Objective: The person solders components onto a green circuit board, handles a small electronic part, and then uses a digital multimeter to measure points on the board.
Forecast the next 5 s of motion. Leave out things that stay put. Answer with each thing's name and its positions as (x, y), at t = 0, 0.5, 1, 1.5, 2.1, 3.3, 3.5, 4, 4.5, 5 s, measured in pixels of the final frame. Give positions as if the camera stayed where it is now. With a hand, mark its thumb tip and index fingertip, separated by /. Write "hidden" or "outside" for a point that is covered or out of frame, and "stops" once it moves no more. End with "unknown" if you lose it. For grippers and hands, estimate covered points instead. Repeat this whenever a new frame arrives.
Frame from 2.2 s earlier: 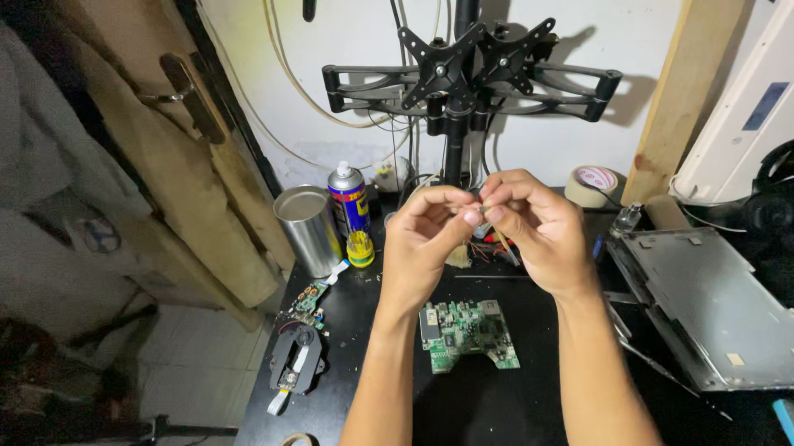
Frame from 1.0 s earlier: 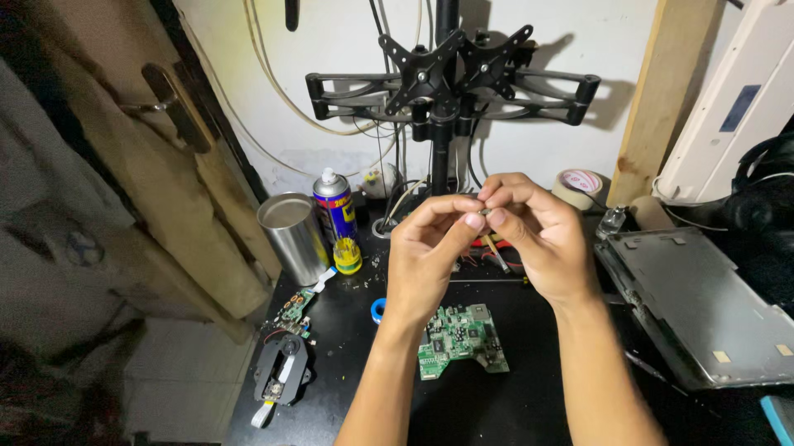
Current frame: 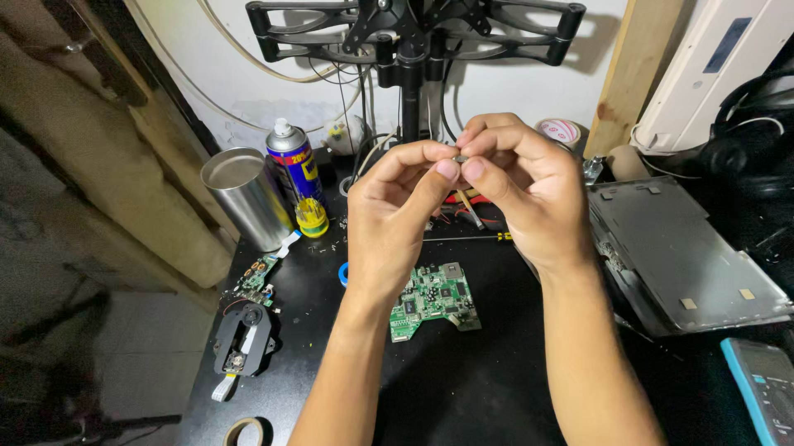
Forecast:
tiny metal electronic component: (459, 160) (458, 167) (462, 177) (463, 172) (470, 171) (485, 197) (481, 195) (463, 179) (418, 221) (456, 240)
left hand: (448, 168)/(450, 153) (447, 170)/(452, 158) (448, 180)/(465, 167) (446, 172)/(457, 164) (457, 176)/(466, 159) (469, 203)/(473, 197) (466, 200)/(469, 194) (451, 188)/(456, 170) (409, 228)/(411, 221) (384, 268)/(386, 255)
right hand: (471, 165)/(469, 154) (466, 178)/(470, 173) (465, 189)/(484, 168) (466, 187)/(476, 175) (473, 181)/(482, 173) (492, 204)/(501, 194) (488, 204)/(498, 194) (472, 188)/(476, 177) (429, 226)/(430, 220) (460, 244)/(458, 235)

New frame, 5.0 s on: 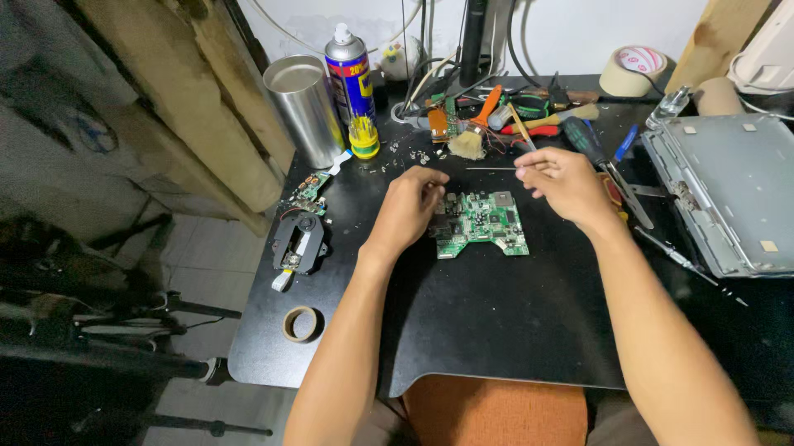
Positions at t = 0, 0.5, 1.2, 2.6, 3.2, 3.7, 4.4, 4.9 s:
tiny metal electronic component: (516, 171) (510, 195) (521, 195) hidden hidden hidden hidden hidden
blue digital multimeter: outside outside outside outside (688, 209) (646, 203) (687, 166) (608, 185)
left hand: (441, 189)/(445, 176) (444, 210)/(426, 202) (526, 203)/(526, 186) (660, 204)/(669, 204) (613, 199)/(625, 199) (537, 173)/(551, 180) (471, 158)/(481, 159) (466, 157)/(473, 154)
right hand: (521, 175)/(519, 166) (520, 199)/(514, 196) (524, 195)/(516, 196) (719, 203)/outside (632, 238)/(678, 168) (600, 223)/(643, 143) (682, 144)/(723, 114) (572, 183)/(623, 135)

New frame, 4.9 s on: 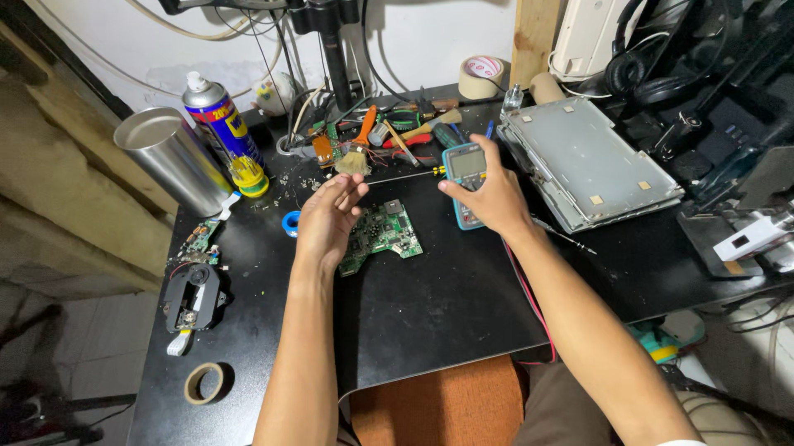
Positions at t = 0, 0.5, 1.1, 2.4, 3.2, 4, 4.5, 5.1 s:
red test probe with lead: hidden hidden hidden hidden hidden (445, 389) (476, 393) (508, 387)
black test probe with lead: hidden hidden hidden hidden hidden (452, 391) (470, 390) (494, 391)
left hand: (341, 180)/(348, 176) (438, 220)/(445, 222) (446, 236)/(447, 229) (462, 208)/(460, 203) (506, 255)/(511, 255) (392, 177)/(398, 174) (366, 170)/(375, 172) (417, 210)/(418, 187)
right hand: (443, 186)/(475, 136) (474, 160)/(499, 119) (489, 167)/(497, 139) (488, 159)/(495, 139) (468, 174)/(486, 176) (463, 246)/(460, 228) (445, 254)/(440, 263) (440, 219)/(422, 225)

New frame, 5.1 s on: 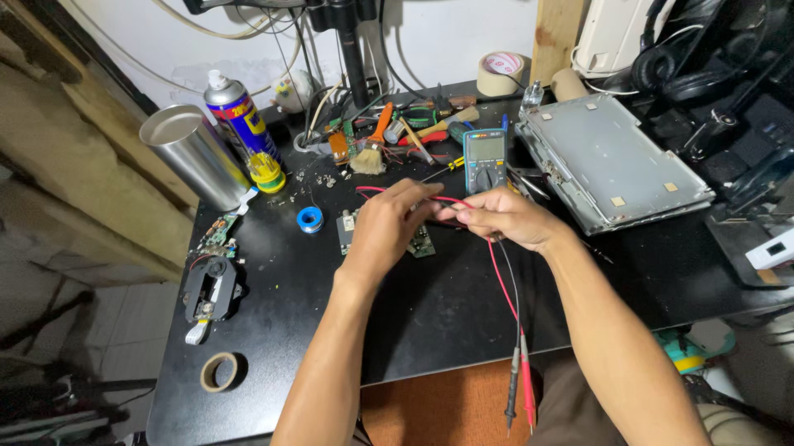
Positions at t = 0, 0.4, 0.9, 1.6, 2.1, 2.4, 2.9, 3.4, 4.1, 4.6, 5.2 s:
tiny metal electronic component: hidden hidden hidden (516, 291) (516, 291) hidden hidden hidden (482, 215) hidden hidden
red test probe with lead: (527, 387) (527, 283) (538, 205) (534, 199) (536, 199) (551, 195) (550, 193) (588, 205) (526, 200) (463, 228) (388, 185)
black test probe with lead: (512, 390) (530, 310) (555, 221) (551, 213) (554, 212) (568, 209) (565, 207) (607, 219) (522, 221) (461, 244) (394, 212)
left hand: (437, 204)/(439, 181) (379, 159)/(386, 158) (370, 180)/(360, 175) (443, 182)/(463, 183) (515, 232)/(513, 233) (523, 296)/(523, 283) (519, 293)/(522, 281) (461, 244)/(466, 234) (476, 220)/(481, 216) (456, 220)/(462, 225) (380, 183)/(393, 184)
right hand: (460, 214)/(441, 219) (492, 259)/(480, 257) (568, 134)/(548, 154) (541, 133)/(527, 148) (534, 137)/(520, 153) (556, 131)/(541, 145) (553, 133)/(538, 145) (600, 132)/(580, 142) (538, 132)/(520, 129) (429, 158)/(438, 177) (509, 133)/(516, 107)

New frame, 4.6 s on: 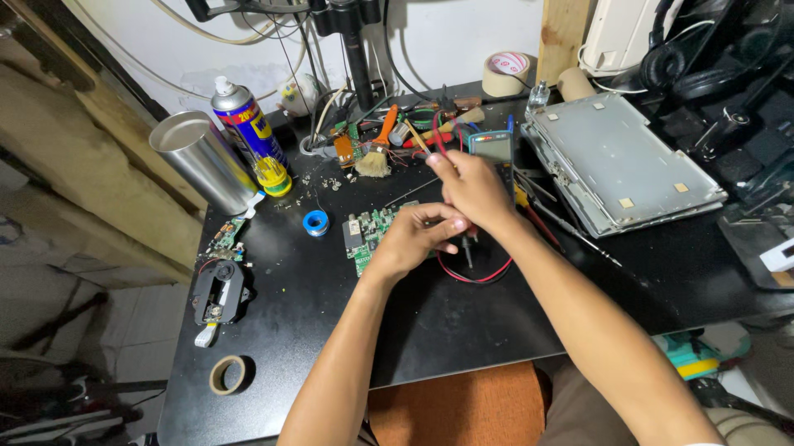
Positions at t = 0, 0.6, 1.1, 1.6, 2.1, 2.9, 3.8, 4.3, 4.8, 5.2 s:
red test probe with lead: (469, 229) (394, 187) (387, 179) (382, 177) (381, 182) (380, 206) (399, 179) (393, 185) stops
black test probe with lead: (466, 245) (400, 214) (386, 207) (380, 208) (388, 211) (375, 215) (388, 182) (375, 188) (346, 190) (346, 190)
left hand: (462, 221)/(468, 226) (386, 185)/(399, 186) (375, 181)/(391, 181) (369, 181)/(384, 181) (372, 181)/(386, 181) (368, 185)/(378, 183) (367, 205)/(372, 205) (374, 216)/(380, 215) (356, 209)/(361, 211) (356, 210)/(361, 212)
right hand: (434, 159)/(444, 179) (515, 135)/(521, 108) (516, 166)/(519, 124) (513, 167)/(511, 128) (475, 153)/(478, 142) (388, 226)/(372, 202) (388, 193)/(380, 195) (381, 205)/(374, 207) (382, 207)/(376, 197) (383, 206)/(376, 200)

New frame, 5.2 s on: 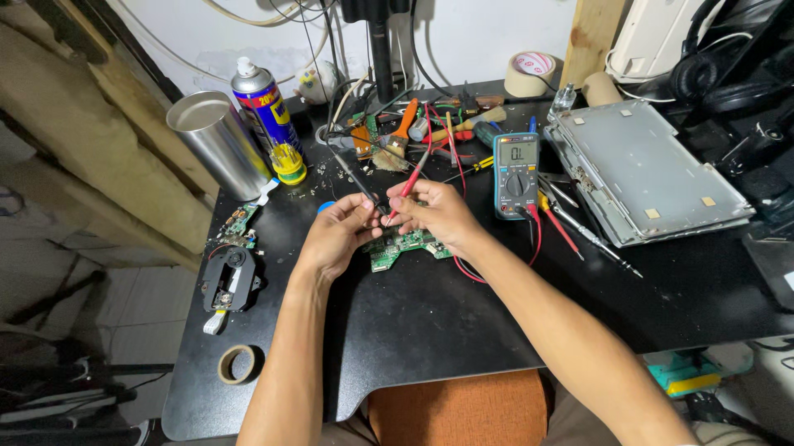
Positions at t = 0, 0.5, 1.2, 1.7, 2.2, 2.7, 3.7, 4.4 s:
tiny metal electronic component: hidden hidden hidden hidden (387, 215) (381, 207) (373, 195) (373, 192)
red test probe with lead: (411, 183) (408, 183) (409, 195) (419, 205) (422, 204) (417, 200) (416, 195) (418, 193)
black test probe with lead: (360, 182) (359, 181) (375, 194) (402, 194) (416, 180) stops
left hand: (368, 203)/(373, 205) (368, 204)/(375, 208) (377, 212)/(384, 213) (380, 214)/(389, 217) (383, 210)/(391, 212) (381, 207)/(386, 204) (366, 193)/(369, 190) (367, 197)/(369, 185)
right hand: (396, 201)/(389, 194) (395, 199)/(390, 194) (393, 214)/(389, 202) (403, 194)/(394, 196) (405, 189)/(397, 181) (407, 191)/(398, 186) (424, 180)/(410, 175) (425, 178)/(410, 172)

